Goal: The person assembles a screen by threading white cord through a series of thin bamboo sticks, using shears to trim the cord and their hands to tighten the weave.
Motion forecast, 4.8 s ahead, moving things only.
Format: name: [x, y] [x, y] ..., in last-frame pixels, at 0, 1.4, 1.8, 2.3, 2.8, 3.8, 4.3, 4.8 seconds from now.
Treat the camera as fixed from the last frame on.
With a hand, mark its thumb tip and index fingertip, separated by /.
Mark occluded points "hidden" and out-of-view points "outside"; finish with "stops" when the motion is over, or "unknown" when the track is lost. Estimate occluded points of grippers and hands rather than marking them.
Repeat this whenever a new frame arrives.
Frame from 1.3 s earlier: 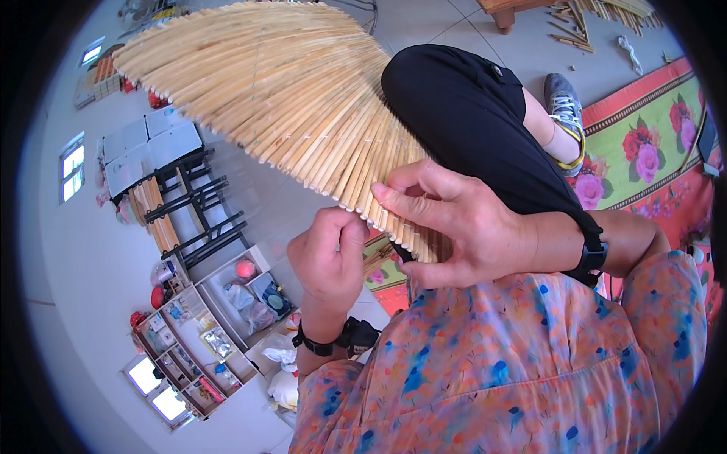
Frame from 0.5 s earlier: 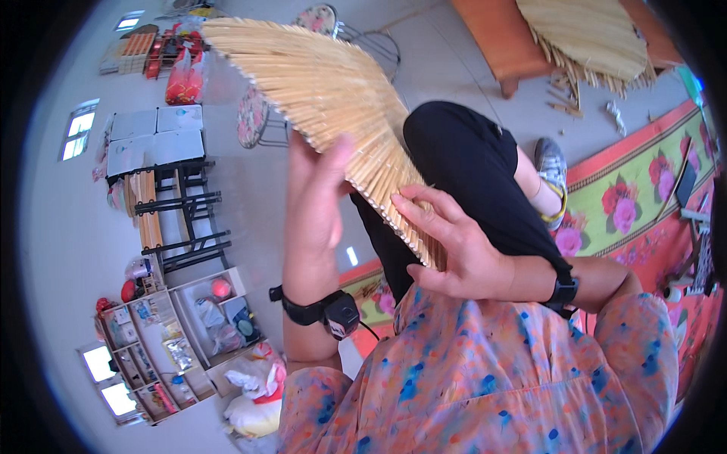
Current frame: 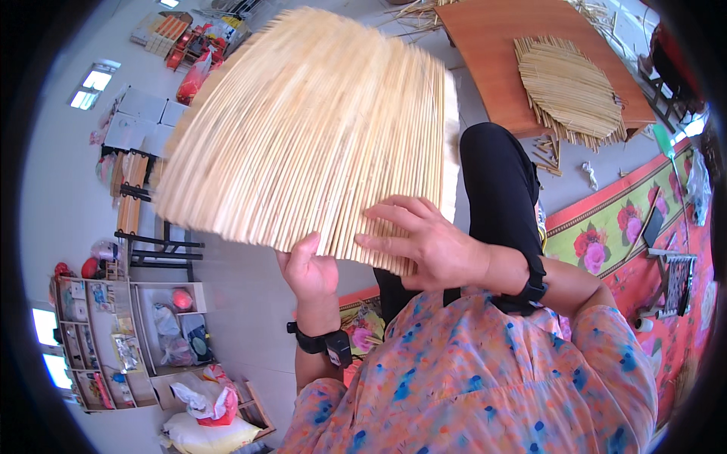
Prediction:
large bamboo stick screen: [324, 136] [391, 152] [393, 152] [396, 149] [400, 143] [402, 143] [399, 147] [404, 144]
white cord with needle: hidden hidden hidden hidden [426, 186] [412, 175] [424, 186] [404, 159]
left hand: [313, 236]/[293, 197] [408, 226]/[412, 204] [423, 225]/[431, 200] [432, 199]/[431, 191] [412, 169]/[410, 166] [384, 146]/[392, 150] [411, 194]/[413, 185] [378, 141]/[379, 137]
right hand: [409, 271]/[360, 241] [440, 203]/[444, 210] [441, 200]/[435, 207] [435, 204]/[433, 213] [438, 200]/[436, 209] stops

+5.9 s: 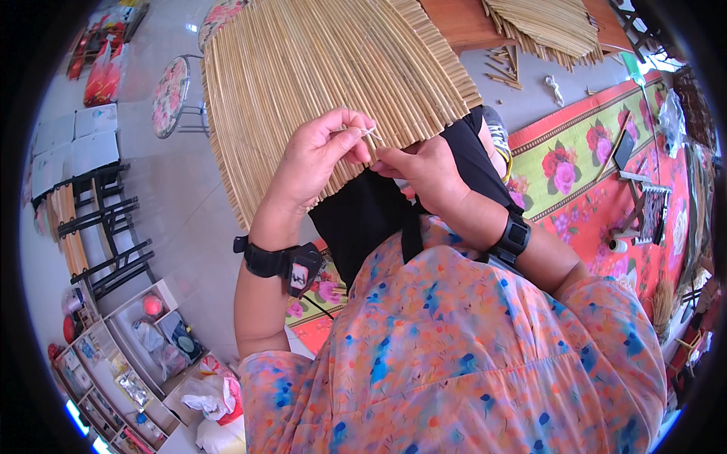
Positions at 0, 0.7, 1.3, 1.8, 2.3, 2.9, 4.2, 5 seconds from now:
large bamboo stick screen: [329, 79] [326, 69] outside [448, 8] [361, 54] [323, 31] [327, 20] [315, 18]
white cord with needle: [363, 133] [354, 118] [318, 132] [305, 195] [310, 133] [320, 49] [336, 29] [322, 23]
left hand: [357, 124]/[367, 132] [328, 103]/[336, 91] [267, 139]/[274, 132] [233, 157]/[239, 134] [253, 114]/[259, 95] [295, 68]/[285, 43] [319, 69]/[313, 46] [302, 78]/[303, 46]
right hand: [376, 146]/[379, 154] [398, 126]/[388, 129] [542, 88]/[529, 59] outside outside [385, 16]/[400, 6] [394, 13]/[411, 20] unknown

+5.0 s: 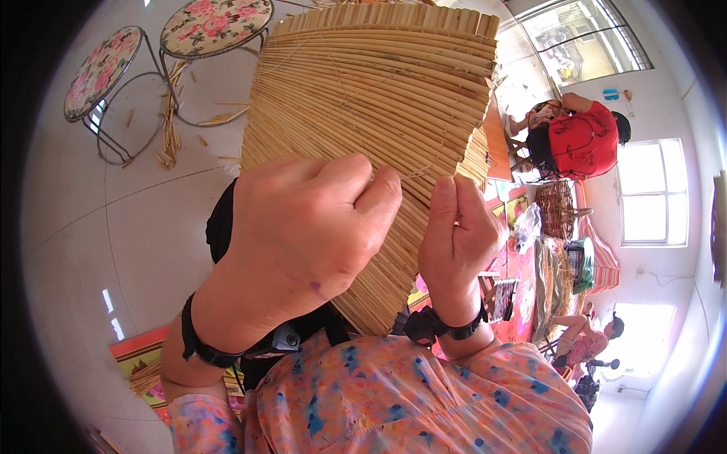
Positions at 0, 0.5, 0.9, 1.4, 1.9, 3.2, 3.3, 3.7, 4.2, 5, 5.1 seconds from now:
large bamboo stick screen: [367, 133] [366, 131] [338, 141] [338, 102] [344, 98] [338, 98] [341, 96] [353, 127] [360, 122] [353, 140] [353, 140]
white cord with needle: [413, 173] [414, 170] [343, 219] [339, 213] [339, 205] hidden hidden [371, 201] [383, 188] [399, 171] [408, 168]
left hand: [356, 201]/[380, 175] [356, 191]/[379, 177] [321, 190]/[342, 175] [314, 188]/[339, 172] [326, 180]/[348, 165] [307, 192]/[316, 183] [312, 190]/[319, 180] [360, 184]/[374, 167] [364, 192]/[349, 177] [364, 198]/[363, 185] [388, 199]/[388, 188]

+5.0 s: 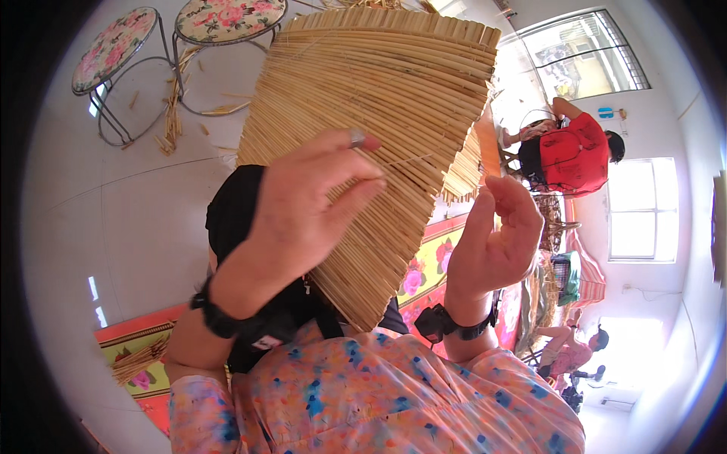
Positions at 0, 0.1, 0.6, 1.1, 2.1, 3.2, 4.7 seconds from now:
white cord with needle: [403, 161] [410, 160] [420, 188] [411, 205] [425, 171] stops
left hand: [368, 184]/[369, 172] [389, 189]/[390, 178] [402, 213]/[401, 211] [376, 169]/[385, 151] [377, 165]/[387, 158] [380, 170]/[382, 162] [363, 177]/[390, 151]
right hand: [477, 191]/[502, 179] [476, 199]/[502, 186] [428, 202]/[435, 172] [422, 205]/[417, 197] [417, 211]/[414, 199] [421, 211]/[417, 205] [415, 209]/[410, 201]

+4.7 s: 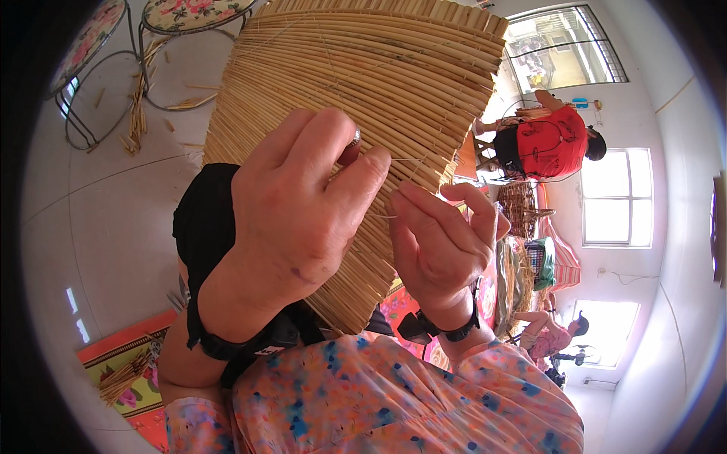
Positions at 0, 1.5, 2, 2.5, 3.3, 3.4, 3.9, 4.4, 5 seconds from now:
large bamboo stick screen: [350, 123] [350, 123] [350, 123] [336, 131] [345, 82] [343, 80] [335, 77] [341, 69] [339, 69]
white cord with needle: [413, 171] [411, 177] [400, 156] [343, 205] [321, 182] [319, 182] [314, 175] hidden hidden
left hand: [346, 176]/[378, 147] [351, 175]/[384, 150] [348, 155]/[366, 149] [343, 158]/[355, 152] [299, 157]/[320, 146] [297, 151]/[321, 141] [307, 148]/[328, 137] [297, 147]/[310, 137] [289, 155]/[290, 151]
right hand: [401, 209]/[397, 201] [400, 207]/[401, 198] [421, 210]/[441, 179] [394, 204]/[401, 162] [385, 210]/[408, 169] [383, 207]/[405, 170] [370, 202]/[397, 172] [374, 204]/[402, 172] [372, 208]/[395, 176]

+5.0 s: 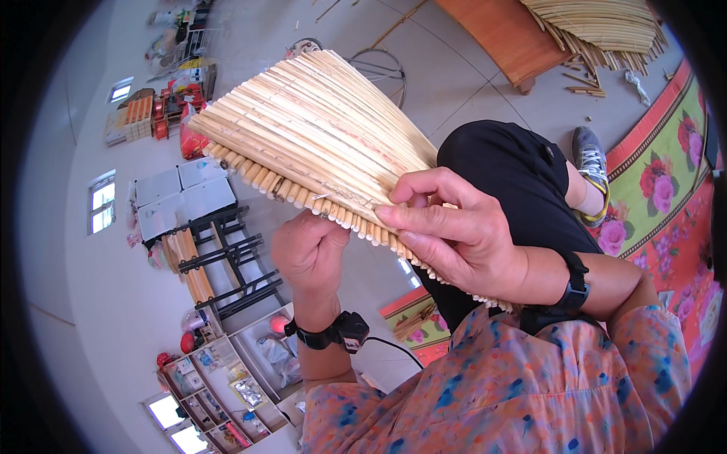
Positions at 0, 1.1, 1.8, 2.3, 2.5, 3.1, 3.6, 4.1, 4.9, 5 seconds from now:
large bamboo stick screen: [327, 136] [332, 137] [315, 218] [267, 314] [268, 306] [327, 192] [351, 171] [390, 167] stops
white cord with needle: hidden [367, 250] hidden hidden hidden [403, 285] hidden hidden hidden hidden
left hand: [346, 219]/[339, 222] [346, 212]/[324, 207] [261, 293]/[216, 256] [292, 400]/[240, 383] [294, 393]/[245, 377] [363, 280]/[351, 264] [390, 264]/[387, 245] [421, 248]/[428, 227] [453, 297]/[470, 277] [432, 289]/[434, 270]
right hand: [407, 232]/[380, 213] [409, 228]/[376, 212] [398, 317]/[335, 322] [370, 372]/[332, 393] [369, 366]/[333, 386] [404, 259]/[374, 275] [430, 228]/[404, 236] [478, 205]/[481, 191] [447, 207]/[462, 213] [448, 205]/[464, 211]

